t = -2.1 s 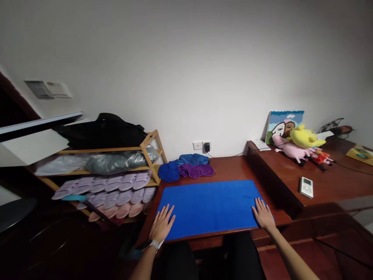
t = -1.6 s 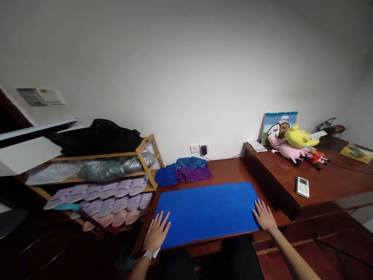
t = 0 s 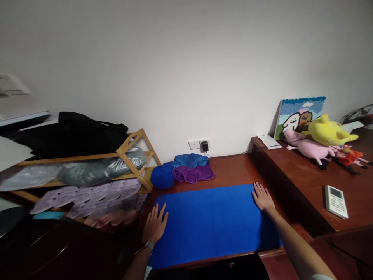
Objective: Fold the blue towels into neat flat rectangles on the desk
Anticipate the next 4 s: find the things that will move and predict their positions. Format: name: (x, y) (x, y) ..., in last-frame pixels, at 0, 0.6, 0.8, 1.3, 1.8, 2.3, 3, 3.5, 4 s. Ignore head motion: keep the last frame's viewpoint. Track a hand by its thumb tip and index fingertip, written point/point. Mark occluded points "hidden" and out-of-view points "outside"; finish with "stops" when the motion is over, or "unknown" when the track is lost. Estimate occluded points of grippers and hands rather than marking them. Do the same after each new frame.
left hand: (167, 213)/(165, 203) (168, 204)/(166, 196) (169, 202)/(167, 194) (170, 201)/(167, 193) unknown
right hand: (253, 192)/(255, 184) (253, 194)/(255, 185) (253, 194)/(255, 185) (222, 193)/(223, 184) (210, 198)/(212, 189) (250, 188)/(254, 181) stops

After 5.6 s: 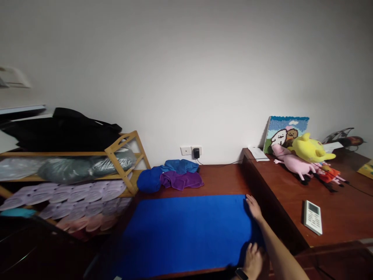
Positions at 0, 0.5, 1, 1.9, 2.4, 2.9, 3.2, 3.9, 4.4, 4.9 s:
blue towel with white tag: (191, 232) (192, 233) (176, 239) (161, 242) (162, 243) (160, 238) (154, 226) (194, 250) (197, 244) (201, 263)
right hand: (247, 198)/(244, 195) (247, 198)/(245, 197) (229, 186)/(228, 188) (142, 205)/(138, 207) (142, 208)/(137, 210) (148, 197)/(149, 195) (185, 183)/(187, 180) (243, 206)/(246, 200) (258, 219)/(261, 213) (271, 229)/(268, 216)

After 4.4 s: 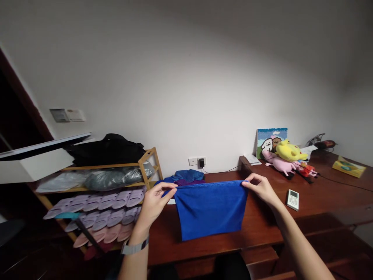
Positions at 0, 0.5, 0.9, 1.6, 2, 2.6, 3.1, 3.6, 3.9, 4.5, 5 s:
blue towel with white tag: (211, 208) (215, 217) (218, 216) (236, 211) (220, 215) (228, 229) (220, 229) (214, 232) (217, 231) (219, 228) (231, 221)
left hand: (177, 189)/(174, 188) (180, 191)/(178, 191) (181, 195)/(180, 196) (205, 218)/(212, 223) (185, 204)/(193, 207) (191, 207)/(197, 214) (181, 201)/(188, 209) (180, 206)/(182, 217) (180, 203)/(183, 210) (180, 212)/(188, 219) (195, 217)/(203, 219)
right hand: (243, 183)/(246, 184) (249, 187)/(250, 185) (251, 189)/(253, 189) (255, 176)/(256, 175) (252, 191)/(251, 189) (262, 198)/(260, 197) (257, 203)/(256, 203) (254, 208)/(251, 213) (255, 205)/(247, 207) (262, 210)/(252, 207) (243, 179)/(238, 174)

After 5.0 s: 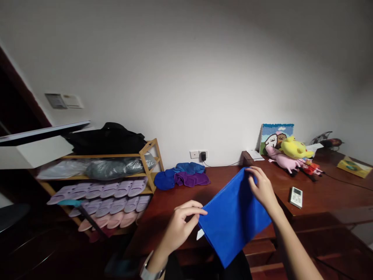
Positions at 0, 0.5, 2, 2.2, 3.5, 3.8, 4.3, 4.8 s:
blue towel with white tag: (235, 217) (205, 214) stops
left hand: (199, 212)/(207, 214) (178, 231)/(181, 229) (175, 237)/(177, 237) (175, 237)/(177, 237) (215, 199)/(211, 192) (197, 197)/(193, 191) (191, 198)/(188, 192) (201, 197)/(197, 191)
right hand: (248, 175)/(243, 169) (213, 213)/(208, 208) (219, 195)/(221, 189) stops

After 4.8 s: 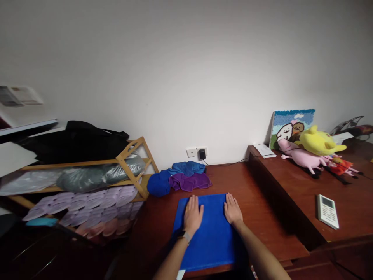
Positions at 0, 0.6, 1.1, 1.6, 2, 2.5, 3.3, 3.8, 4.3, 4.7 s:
left hand: (201, 205)/(196, 197) (222, 208)/(220, 198) (218, 205)/(215, 196) (188, 206)/(184, 198) (189, 205)/(185, 198) unknown
right hand: (225, 203)/(227, 195) (226, 203)/(227, 195) (225, 203)/(227, 195) (225, 203)/(227, 194) (225, 203)/(227, 195) (224, 209)/(227, 200) (225, 210)/(228, 200) (225, 210)/(228, 200) (228, 220)/(230, 209) (228, 221)/(229, 209)

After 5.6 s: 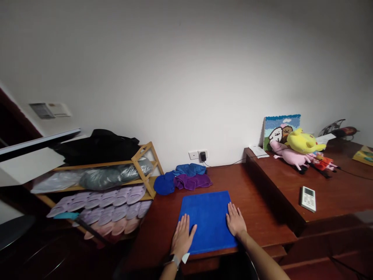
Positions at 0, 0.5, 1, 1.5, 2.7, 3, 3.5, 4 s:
left hand: (197, 226)/(190, 214) (192, 227)/(185, 216) (191, 226)/(184, 216) (192, 225)/(185, 214) (191, 235)/(184, 225) (181, 247)/(179, 237) (178, 243)/(179, 236) (188, 242)/(185, 228)
right hand: (227, 214)/(228, 204) (228, 215)/(231, 206) (229, 224)/(231, 213) (228, 225)/(230, 213) (228, 225)/(230, 213) (229, 234)/(231, 221) stops

